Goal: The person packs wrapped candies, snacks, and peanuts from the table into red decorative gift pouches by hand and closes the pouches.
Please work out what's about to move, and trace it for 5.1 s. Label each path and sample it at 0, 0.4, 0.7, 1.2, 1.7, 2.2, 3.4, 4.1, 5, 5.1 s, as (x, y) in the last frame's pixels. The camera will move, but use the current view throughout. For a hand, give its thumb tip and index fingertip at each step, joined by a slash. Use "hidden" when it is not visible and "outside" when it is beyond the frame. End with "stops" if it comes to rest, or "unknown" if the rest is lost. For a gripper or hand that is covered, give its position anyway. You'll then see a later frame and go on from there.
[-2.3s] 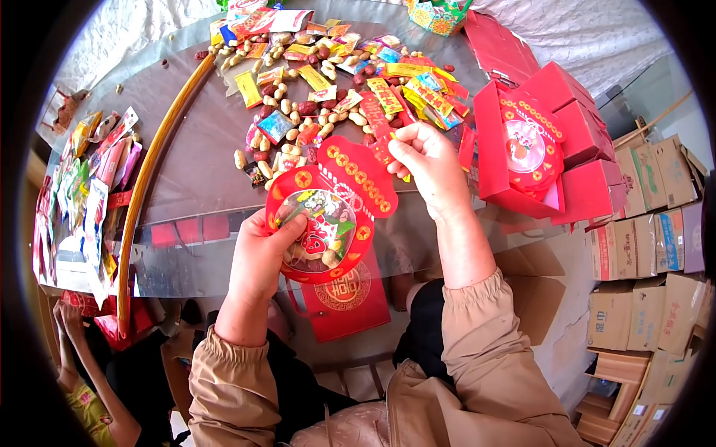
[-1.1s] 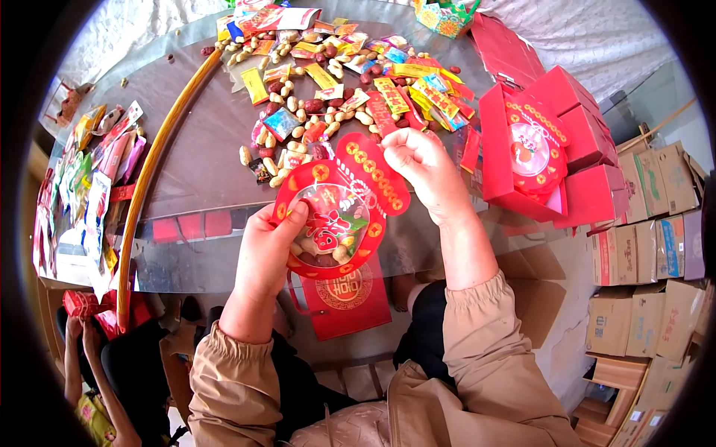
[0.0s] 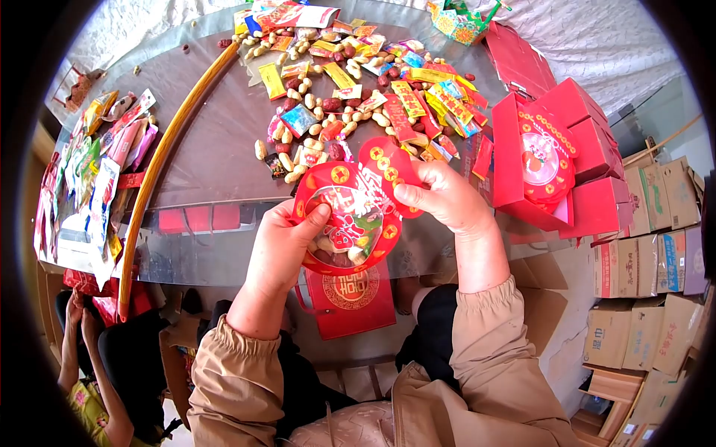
red gift pouch with clear window: (351, 210) (351, 208) (352, 209) (354, 214) (356, 217) (345, 228) (332, 210) (342, 216) (334, 218) (332, 218)
left hand: (325, 201)/(331, 201) (322, 199)/(327, 201) (324, 201)/(330, 201) (339, 215)/(340, 206) (341, 215)/(343, 205) (327, 223)/(329, 213) (309, 206)/(313, 196) (320, 213)/(324, 202) stops
right hand: (390, 190)/(381, 184) (391, 182)/(380, 159) (392, 190)/(381, 181) (391, 202)/(376, 197) (381, 200)/(370, 190) (369, 222)/(361, 205) (435, 137)/(437, 134) (400, 166)/(391, 154) (353, 213)/(356, 139) (353, 207)/(356, 140)

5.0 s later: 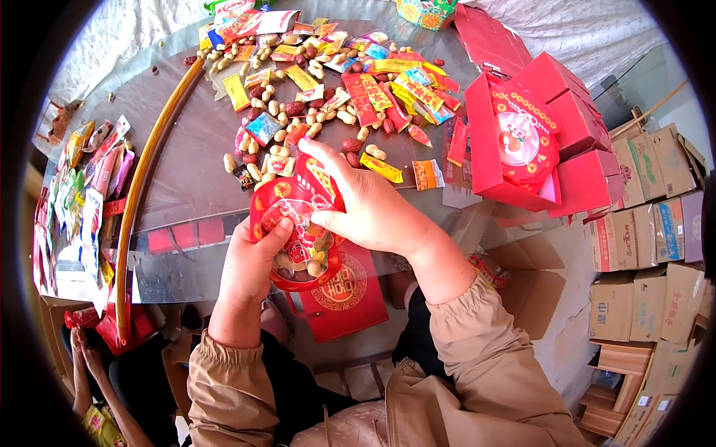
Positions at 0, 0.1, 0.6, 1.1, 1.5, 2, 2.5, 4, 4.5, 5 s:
red gift pouch with clear window: (300, 223) (298, 225) (311, 224) (338, 206) (527, 248) (513, 286) (461, 273) (455, 282) (440, 283) (452, 271)
left hand: (288, 218)/(293, 203) (288, 217)/(293, 204) (293, 220)/(300, 207) (256, 197)/(272, 217) (300, 210)/(303, 241) (356, 221)/(338, 244) (351, 222)/(336, 243) (344, 224)/(332, 243) (350, 223)/(335, 244) (362, 222)/(341, 241)
right hand: (317, 217)/(310, 142) (315, 211)/(310, 143) (314, 189)/(313, 175) (367, 158)/(365, 145) (566, 225)/(559, 213) (524, 277)/(524, 278) (463, 275)/(462, 274) (462, 276)/(458, 270) (449, 277)/(446, 276) (461, 284)/(459, 266)

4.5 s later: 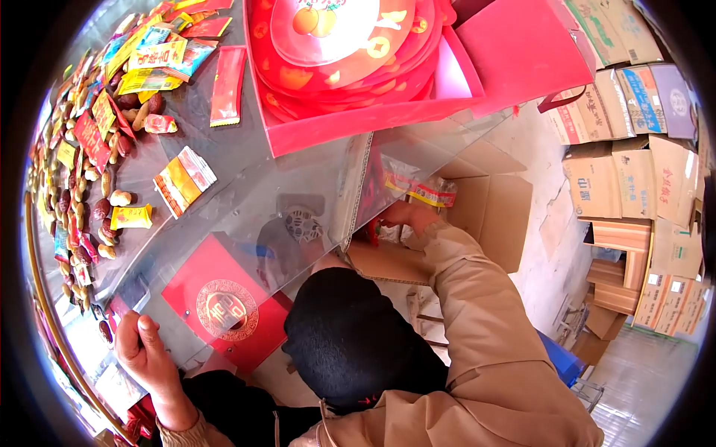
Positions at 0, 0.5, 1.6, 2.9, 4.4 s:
red gift pouch with orange fruit print: (331, 20) (331, 20) outside (121, 363) (125, 333)
left hand: (141, 309)/(149, 335) (144, 307)/(144, 337) (145, 355)/(146, 372) (90, 381)/(91, 373) (97, 357)/(93, 358)
right hand: (378, 219)/(375, 216) (385, 234)/(379, 208) (375, 17)/outside (95, 375)/(72, 367) (113, 340)/(101, 302)

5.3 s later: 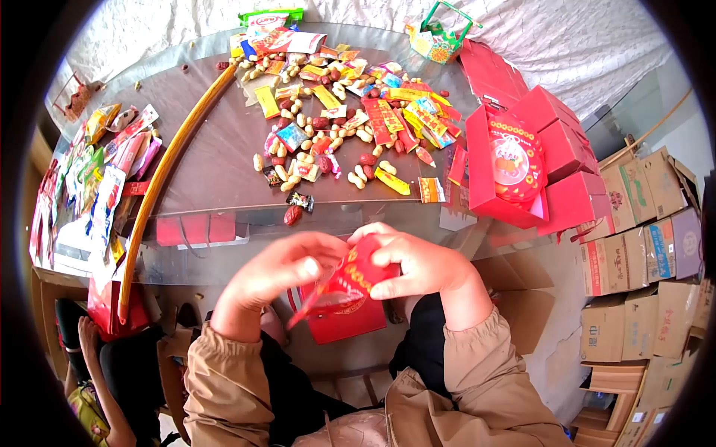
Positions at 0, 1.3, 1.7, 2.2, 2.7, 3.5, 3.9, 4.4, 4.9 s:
red gift pouch with orange fruit print: (345, 279) (353, 299) (353, 299) (348, 293) (350, 289) (350, 288) (348, 281) (362, 263) (476, 150)
yellow wrapped candy bar: (392, 180) (395, 185) (416, 187) stops
handful of peanuts and dates: (361, 171) (361, 171) (358, 176) (354, 179) (357, 207) hidden hidden hidden hidden
left hand: (320, 269)/(342, 248) (365, 305)/(383, 263) (366, 304)/(383, 261) (358, 298)/(378, 253) (365, 293)/(379, 255) (368, 293)/(381, 255) (355, 274)/(370, 243) (340, 245)/(372, 223) (318, 216)/(355, 215)
right hand: (374, 296)/(368, 278) (400, 196)/(403, 190) (352, 184)/(369, 152) (347, 179)/(353, 176) (380, 188)/(347, 208) (379, 200)/(360, 223) (370, 239)/(367, 234) (379, 210)/(378, 204) (501, 160)/(513, 151)

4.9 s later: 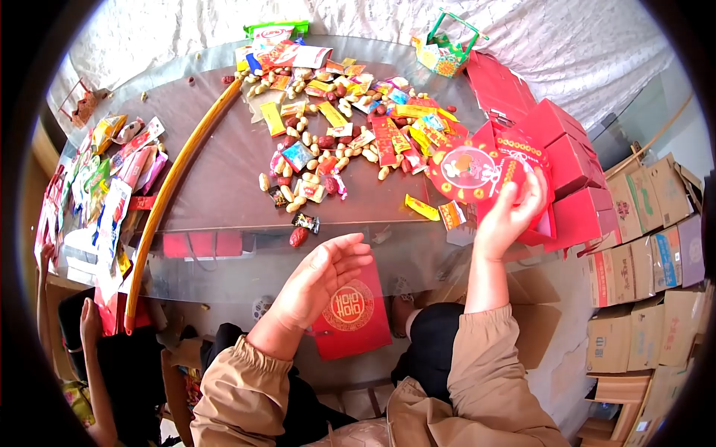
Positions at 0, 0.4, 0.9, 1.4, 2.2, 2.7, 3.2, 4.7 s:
handful of colorful wrapped snacks: hidden hidden hidden hidden hidden (215, 396) (230, 264) (288, 209)
left hand: (323, 243)/(360, 239) (389, 312)/(363, 313) (351, 341)/(344, 335) (186, 386)/(193, 395) (241, 380)/(221, 360) (220, 393)/(211, 389) (243, 301)/(201, 261) (218, 421)/(210, 419)
right hand: (508, 183)/(520, 172) (318, 273)/(302, 245) (312, 296)/(296, 262) (309, 302)/(290, 260) (304, 301)/(289, 259) (306, 301)/(292, 261) (308, 303)/(298, 262) (303, 300)/(289, 256)

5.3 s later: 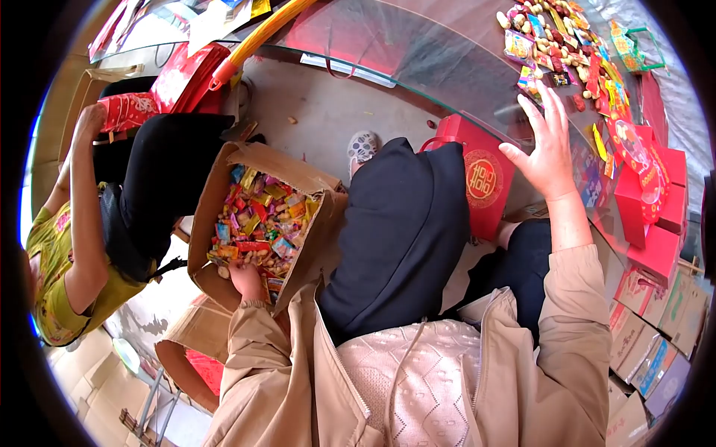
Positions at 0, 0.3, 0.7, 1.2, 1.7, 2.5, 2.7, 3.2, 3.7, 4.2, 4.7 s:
handful of purple and white wrapped snacks: hidden hidden hidden hidden hidden hidden (238, 264) (431, 67) (572, 88) stops
left hand: (253, 260)/(242, 257) (228, 264)/(213, 257) (239, 264)/(225, 264) (259, 265)/(240, 258) (257, 268)/(242, 262) (241, 272)/(239, 274) (235, 254)/(238, 257) (455, 47)/(453, 32) (356, 110)/(382, 121) (262, 237)/(262, 233) (301, 237)/(287, 218)
right hand: (501, 142)/(522, 95) (500, 142)/(521, 95) (500, 142)/(521, 95) (502, 142)/(522, 97) (502, 142)/(522, 98) (506, 144)/(529, 100) (508, 145)/(530, 102) (511, 148)/(535, 103) (511, 147)/(540, 98) (505, 143)/(528, 100) unknown

